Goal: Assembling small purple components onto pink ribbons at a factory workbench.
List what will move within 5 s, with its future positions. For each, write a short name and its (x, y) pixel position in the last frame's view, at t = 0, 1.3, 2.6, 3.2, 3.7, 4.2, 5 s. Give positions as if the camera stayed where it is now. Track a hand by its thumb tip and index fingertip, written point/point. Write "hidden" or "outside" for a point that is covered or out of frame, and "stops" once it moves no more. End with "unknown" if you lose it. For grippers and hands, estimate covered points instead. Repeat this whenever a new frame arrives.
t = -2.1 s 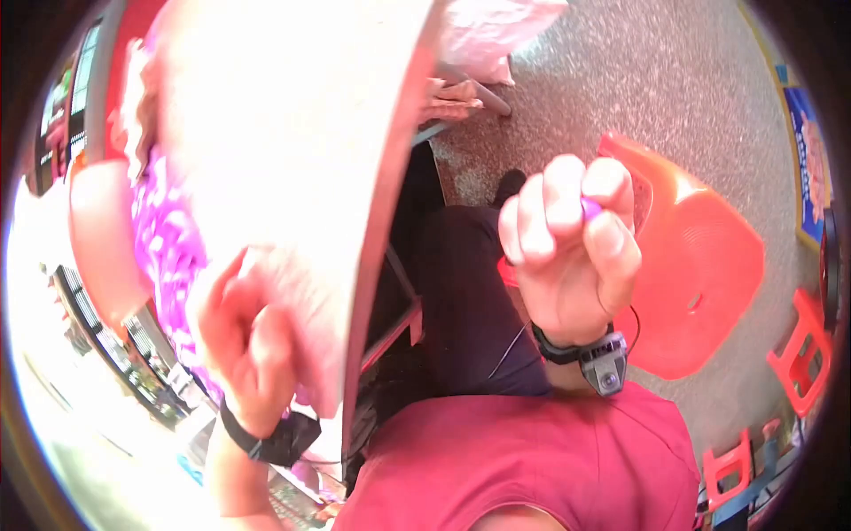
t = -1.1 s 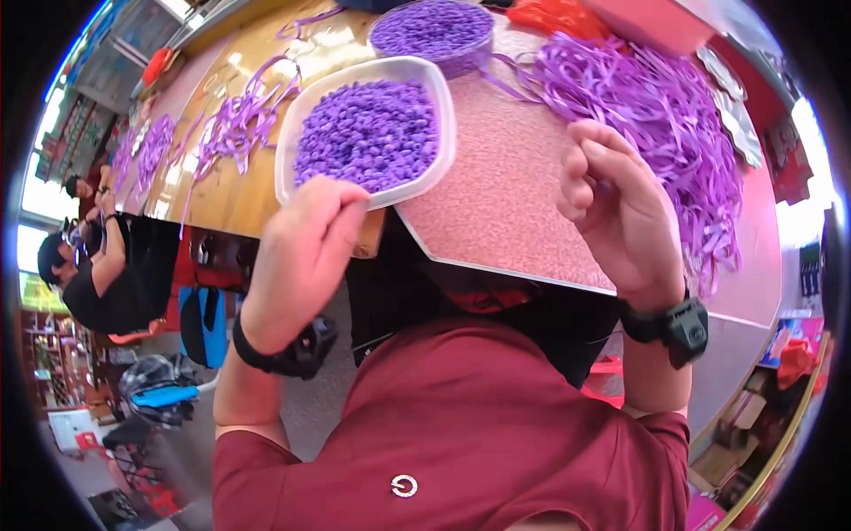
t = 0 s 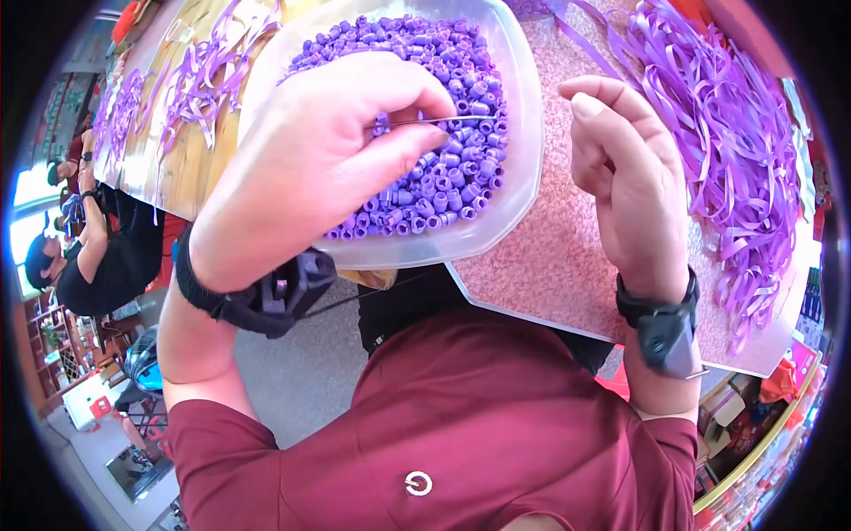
thin metal threading needle: (455, 119) (563, 161) (625, 187) (643, 154) (696, 140) (695, 154) (691, 217)
purple barrel bead: hidden (603, 148) (597, 195) (620, 159) (669, 148) (667, 170) (662, 210)
left hand: (424, 137)/(439, 116) (506, 173)/(530, 155) (566, 199)/(602, 159) (580, 158)/(626, 132) (650, 145)/(678, 120) (639, 146)/(654, 118) (633, 196)/(692, 151)
right hand: (586, 102)/(563, 88) (634, 136)/(586, 129) (664, 114)/(618, 73) (666, 128)/(643, 60) (692, 140)/(685, 63) (694, 127)/(666, 60) (688, 170)/(662, 138)

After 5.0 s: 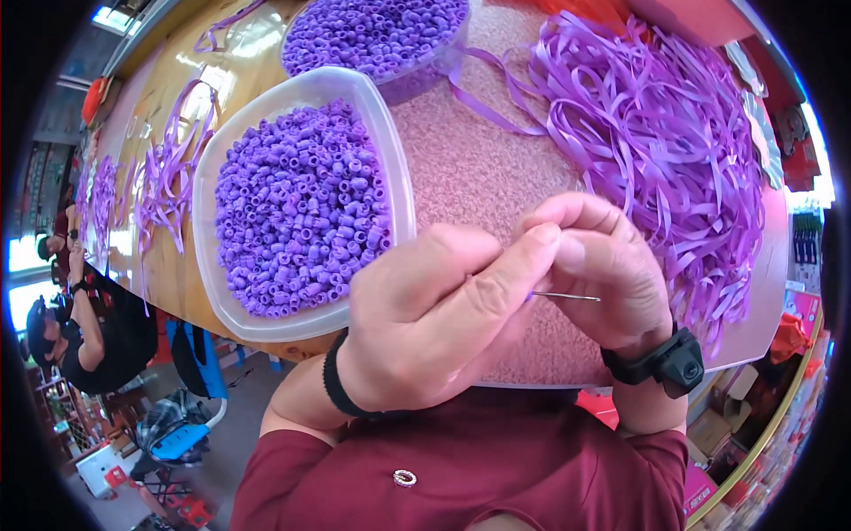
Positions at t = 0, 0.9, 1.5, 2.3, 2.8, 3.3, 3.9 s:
thin metal threading needle: (566, 296) (566, 250) (553, 239) (501, 203) (581, 212) (193, 133) (167, 292)
purple barrel bead: (529, 297) hidden hidden (438, 239) (363, 237) (231, 237) (206, 337)
small round purple bead: hidden (603, 238) (576, 234) (457, 236) (550, 233) (264, 271) (231, 354)
pink-purple satin ribbon: (492, 114) (492, 114) (492, 114) (486, 102) (554, 264) (561, 184) (574, 224)
left hand: (508, 281)/(554, 231) (508, 255)/(541, 229) (501, 250)/(528, 220) (447, 258)/(459, 193) (533, 236)/(567, 207) (174, 268)/(261, 122) (191, 350)/(200, 290)
right hand: (567, 240)/(535, 211) (627, 241)/(592, 202) (582, 252)/(580, 201) (523, 147)/(528, 133) (575, 258)/(567, 248) (707, 137)/(691, 126) (738, 142)/(721, 127)

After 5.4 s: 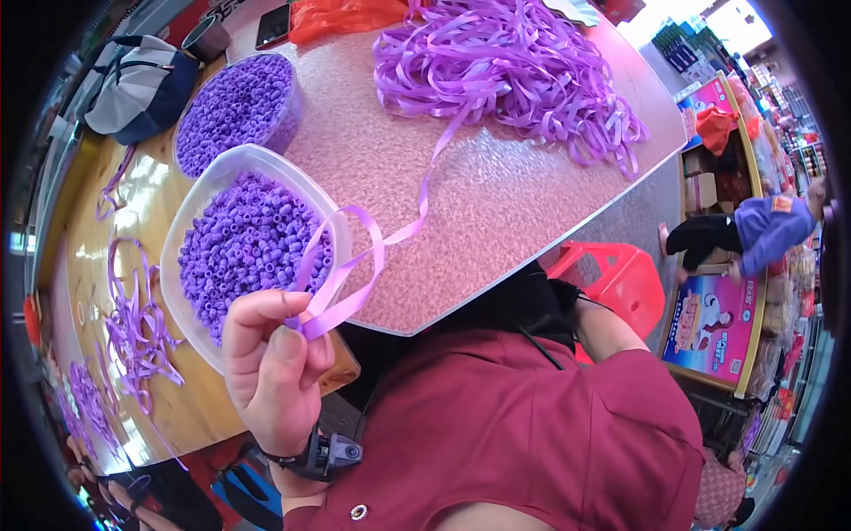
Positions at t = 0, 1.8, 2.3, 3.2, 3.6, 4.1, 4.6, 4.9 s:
small round purple bead: (294, 323) hidden (424, 170) hidden hidden (418, 162) hidden hidden
pink-purple satin ribbon: (372, 252) (505, 160) (438, 147) (503, 140) (491, 143) (446, 169) (448, 179) (448, 178)
left hand: (280, 333)/(289, 296) (466, 274)/(477, 249) (423, 176)/(417, 149) (501, 276)/(517, 248) (460, 220)/(471, 194) (423, 179)/(417, 156) (426, 178)/(421, 135) (422, 175)/(424, 132)
right hand: (594, 273)/(588, 275) (521, 85)/(484, 84) (469, 155)/(442, 185) (491, 8)/(456, 16) (472, 50)/(446, 68) (444, 123)/(427, 133) (444, 146)/(432, 147) (446, 144)/(432, 144)

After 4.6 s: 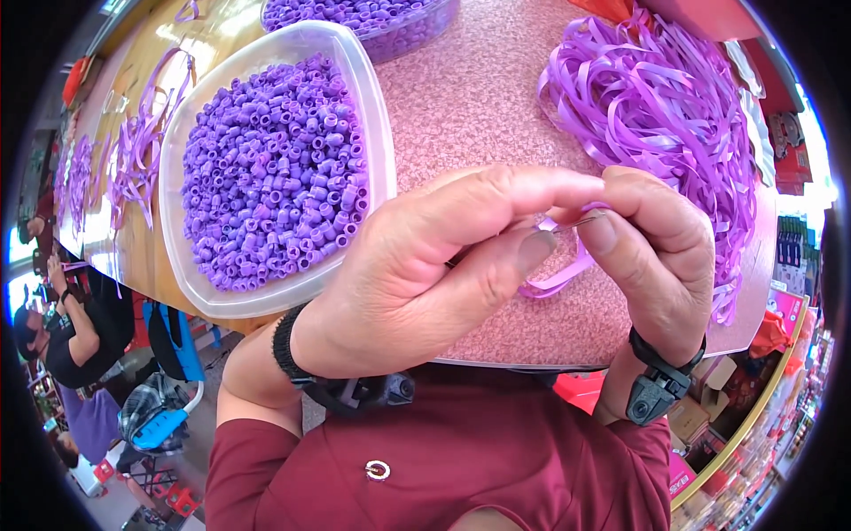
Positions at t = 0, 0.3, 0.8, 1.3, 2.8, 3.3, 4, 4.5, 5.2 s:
thin metal threading needle: (574, 223) (563, 221) (565, 206) (568, 190) (516, 295) (469, 320) hidden hidden (431, 355)
purple barrel bead: hidden hidden hidden hidden hidden hidden (456, 325) (458, 321) (451, 350)
pink-purple satin ribbon: (558, 279) (560, 278) (562, 275) (528, 271) (524, 264) (532, 260) (531, 320) (529, 316) (530, 251)
left hand: (534, 250)/(571, 187) (532, 244)/(579, 188) (535, 244)/(576, 183) (529, 224)/(555, 181) (496, 308)/(471, 307) (444, 327)/(465, 308) (416, 363)/(439, 337) (414, 347)/(439, 326) (404, 363)/(424, 343)
right hand: (587, 228)/(570, 211) (591, 226)/(573, 205) (589, 224)/(577, 206) (553, 226)/(561, 203) (542, 301)/(540, 270) (502, 333)/(505, 302) (495, 359)/(496, 305) (496, 337)/(491, 311) (475, 367)/(475, 337)

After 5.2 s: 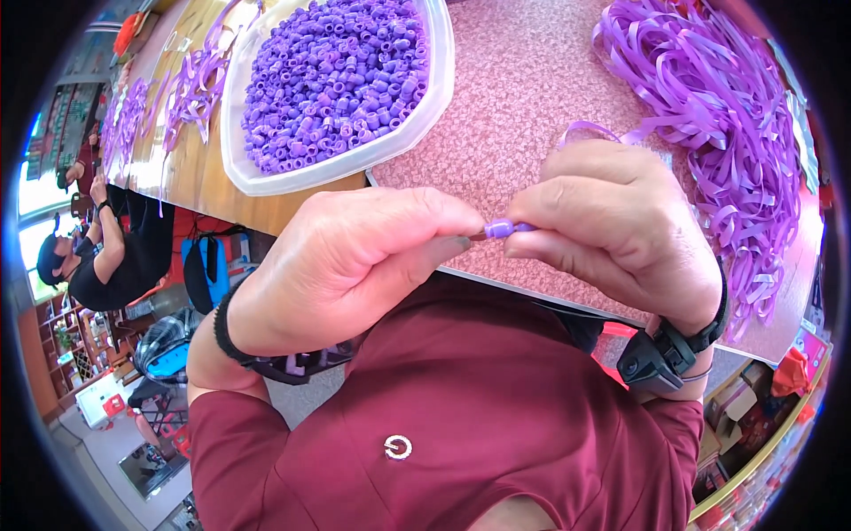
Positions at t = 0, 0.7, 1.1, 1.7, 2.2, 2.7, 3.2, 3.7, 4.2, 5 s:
thin metal threading needle: (476, 235) hidden hidden hidden hidden (473, 255) (454, 259) (464, 218) (473, 211) (488, 217)
purple barrel bead: (499, 230) (415, 205) (428, 222) (476, 207) (505, 216) (500, 216) (495, 215) (490, 214) (499, 199) (505, 215)
pink-purple satin ribbon: (582, 130) (492, 214) (527, 254) (559, 220) (539, 212) (611, 144) (596, 152) (550, 208) (552, 199) (552, 214)
left hand: (446, 240)/(470, 219) (361, 228)/(393, 208) (379, 237)/(408, 218) (420, 228)/(453, 209) (461, 232)/(479, 213) (459, 263)/(468, 282) (396, 277)/(425, 251) (437, 236)/(455, 204) (443, 229)/(461, 190) (429, 243)/(458, 212)
right hand: (522, 255)/(525, 218) (553, 202)/(560, 182) (580, 243)/(552, 79) (592, 175)/(551, 155) (500, 279)/(499, 195) (495, 279)/(513, 243) (461, 293)/(474, 251) (506, 241)/(509, 202) (503, 226)/(505, 198) (507, 241)/(503, 208)

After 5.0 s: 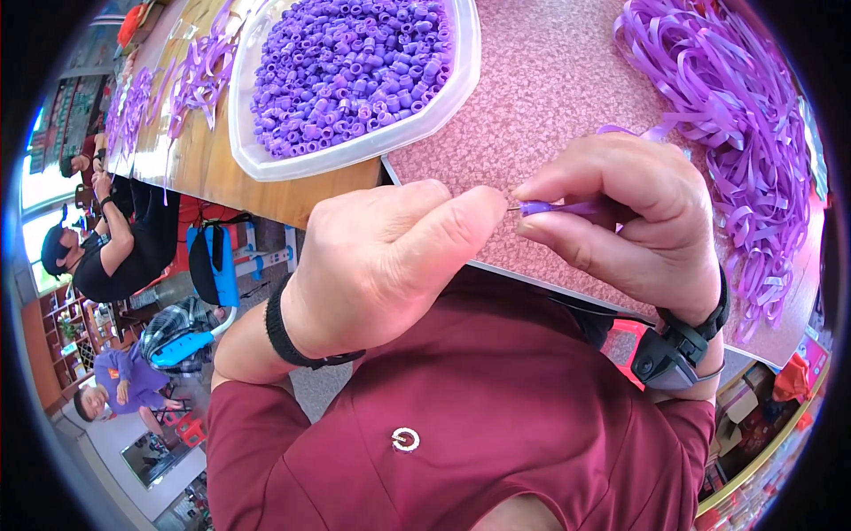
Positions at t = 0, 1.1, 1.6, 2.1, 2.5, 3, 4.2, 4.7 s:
thin metal threading needle: (513, 208) (520, 176) (530, 181) (534, 176) hidden hidden (689, 127) (619, 82)
purple barrel bead: (533, 207) (494, 192) (503, 192) (509, 188) (530, 154) (526, 291) hidden (558, 90)
pink-purple satin ribbon: (582, 207) (561, 169) (580, 178) (582, 205) (634, 199) hidden (716, 229) (668, 162)
left hand: (451, 235)/(483, 203) (474, 205)/(505, 162) (476, 200)/(513, 166) (487, 197)/(519, 170) (503, 155)/(541, 129) (494, 283)/(544, 279) (663, 119)/(711, 116) (603, 95)/(617, 68)
right hand: (534, 234)/(533, 200) (558, 196)/(561, 151) (559, 203)/(566, 172) (580, 168)/(568, 155) (587, 118)/(572, 114) (617, 92)/(601, 78) (743, 175)/(750, 141) (709, 131)/(711, 97)

